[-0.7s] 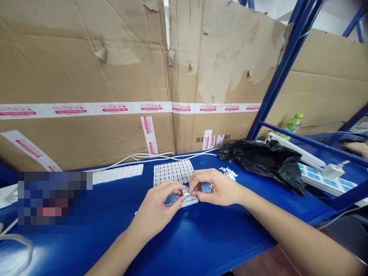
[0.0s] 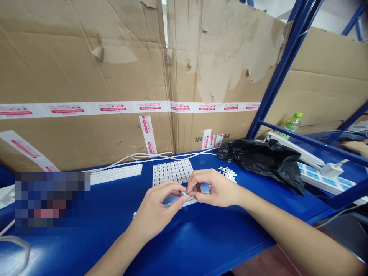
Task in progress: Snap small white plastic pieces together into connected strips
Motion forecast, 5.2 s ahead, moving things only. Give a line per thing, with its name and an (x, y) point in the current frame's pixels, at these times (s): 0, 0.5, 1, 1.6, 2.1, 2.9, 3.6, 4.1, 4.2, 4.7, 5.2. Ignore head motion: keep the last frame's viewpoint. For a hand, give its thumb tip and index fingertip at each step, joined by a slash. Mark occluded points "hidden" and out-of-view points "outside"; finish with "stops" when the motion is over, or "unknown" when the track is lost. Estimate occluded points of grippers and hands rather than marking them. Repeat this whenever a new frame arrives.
white plastic block: (184, 194) (180, 182) (181, 184) (182, 188) (187, 194) (250, 139) (245, 154) stops
long white plastic strip: (187, 202) (187, 202) (187, 202) (187, 202) (187, 202) (187, 202) (187, 202) (165, 212) (165, 210) (133, 211) (100, 198)
left hand: (188, 196)/(189, 194) (179, 182)/(179, 179) (184, 191)/(184, 181) (182, 194)/(183, 186) (185, 197)/(185, 193) (165, 179)/(167, 182) (121, 218)/(121, 222) (123, 248)/(122, 261) (123, 248)/(123, 262) (91, 242)/(90, 255) (73, 215)/(63, 226)
right hand: (194, 196)/(189, 197) (191, 188)/(187, 186) (190, 187)/(189, 178) (188, 191)/(191, 181) (185, 197)/(185, 186) (248, 134)/(246, 135) (215, 193)/(211, 192) (209, 206)/(206, 202) (206, 207)/(204, 204) (170, 211)/(170, 209) (137, 199)/(132, 199)

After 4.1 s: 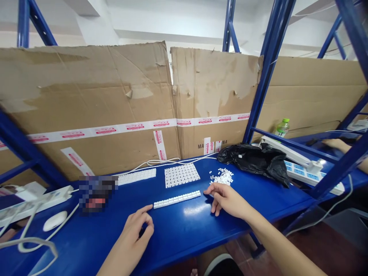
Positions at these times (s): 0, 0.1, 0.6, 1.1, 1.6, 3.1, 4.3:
long white plastic strip: (177, 199) (176, 200) (152, 200) (128, 192) (131, 187) stops
left hand: (151, 221)/(150, 232) (151, 222)/(151, 232) (129, 218)/(128, 228) (115, 202)/(110, 209) (116, 197)/(115, 201) (116, 197)/(117, 198) (114, 190)/(117, 188)
right hand: (208, 195)/(207, 194) (206, 196)/(205, 195) (180, 199)/(180, 199) (156, 192)/(152, 192) (153, 188)/(150, 184) (151, 185)/(150, 181) (150, 186)/(150, 180)

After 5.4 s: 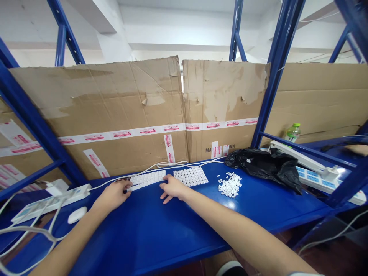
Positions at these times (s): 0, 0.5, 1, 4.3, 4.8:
long white plastic strip: (147, 183) (147, 183) (147, 183) (153, 179) (153, 179)
left hand: (128, 190)/(132, 187) (128, 188)/(132, 188) (130, 187)/(132, 178) (152, 182)/(149, 178) (152, 181)/(149, 177)
right hand: (160, 187)/(162, 180) (160, 187)/(162, 180) (159, 186)/(161, 180) (157, 163)/(156, 165) (157, 164)/(156, 166)

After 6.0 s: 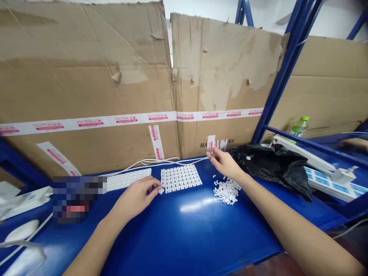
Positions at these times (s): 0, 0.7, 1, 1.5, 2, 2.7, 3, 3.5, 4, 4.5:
white plastic block: (161, 191) (160, 196) (159, 198) (170, 213) (174, 215) (174, 215) (174, 215) (183, 205) (181, 194) (182, 193)
left hand: (160, 186)/(162, 190) (161, 197)/(162, 198) (159, 202)/(165, 199) (169, 217)/(172, 216) (112, 177)/(110, 166) (169, 212)/(173, 202) (171, 224)/(179, 209) (178, 212)/(179, 206) (179, 199)/(177, 196) (180, 198)/(179, 195)
right hand: (209, 156)/(206, 154) (214, 178)/(212, 181) (214, 178)/(212, 179) (212, 176)/(211, 180) (209, 169)/(209, 171) (204, 170)/(199, 172) (196, 182)/(190, 185) (185, 199)/(181, 202) (184, 193)/(182, 196) (185, 192)/(182, 195)

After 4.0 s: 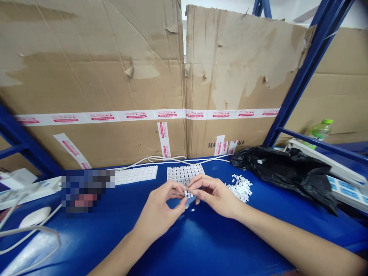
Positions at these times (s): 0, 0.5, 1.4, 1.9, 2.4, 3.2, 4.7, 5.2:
white plastic block: (188, 194) (188, 193) (188, 195) (194, 214) (190, 206) (190, 202) (192, 209) (192, 209)
tiny white plastic insert: hidden hidden hidden (232, 180) (226, 175) hidden hidden hidden
black smartphone: (87, 192) (87, 192) (87, 192) (87, 192) (87, 192) (87, 192) (102, 183) (97, 191)
left hand: (186, 199)/(184, 195) (186, 198)/(186, 195) (187, 200)/(188, 195) (193, 218)/(200, 207) (194, 210)/(195, 209) (195, 204)/(193, 202) (103, 177)/(110, 171) (96, 179)/(99, 176)
right hand: (192, 193)/(189, 196) (192, 192)/(189, 195) (214, 171)/(214, 172) (234, 177)/(232, 178) (227, 171)/(224, 173) (224, 178)/(220, 179) (222, 179)/(217, 180) (222, 178)/(217, 181)

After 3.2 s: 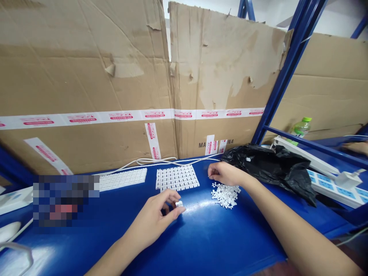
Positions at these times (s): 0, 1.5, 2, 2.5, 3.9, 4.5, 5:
white plastic block: (179, 204) (182, 211) (182, 211) (182, 211) (182, 211) (183, 212) (181, 209)
black smartphone: (66, 201) (82, 191) (77, 199) (76, 199) (64, 202) stops
left hand: (184, 206)/(182, 204) (85, 184)/(93, 177) (76, 186)/(80, 183) (80, 185)/(78, 191) (102, 174)/(109, 168) (179, 220)/(185, 210) (177, 215)/(180, 208)
right hand: (215, 177)/(211, 179) (212, 178)/(208, 180) (212, 178)/(208, 181) (212, 178)/(208, 180) (212, 174)/(209, 177) (193, 203)/(190, 207) (185, 211)/(184, 214)

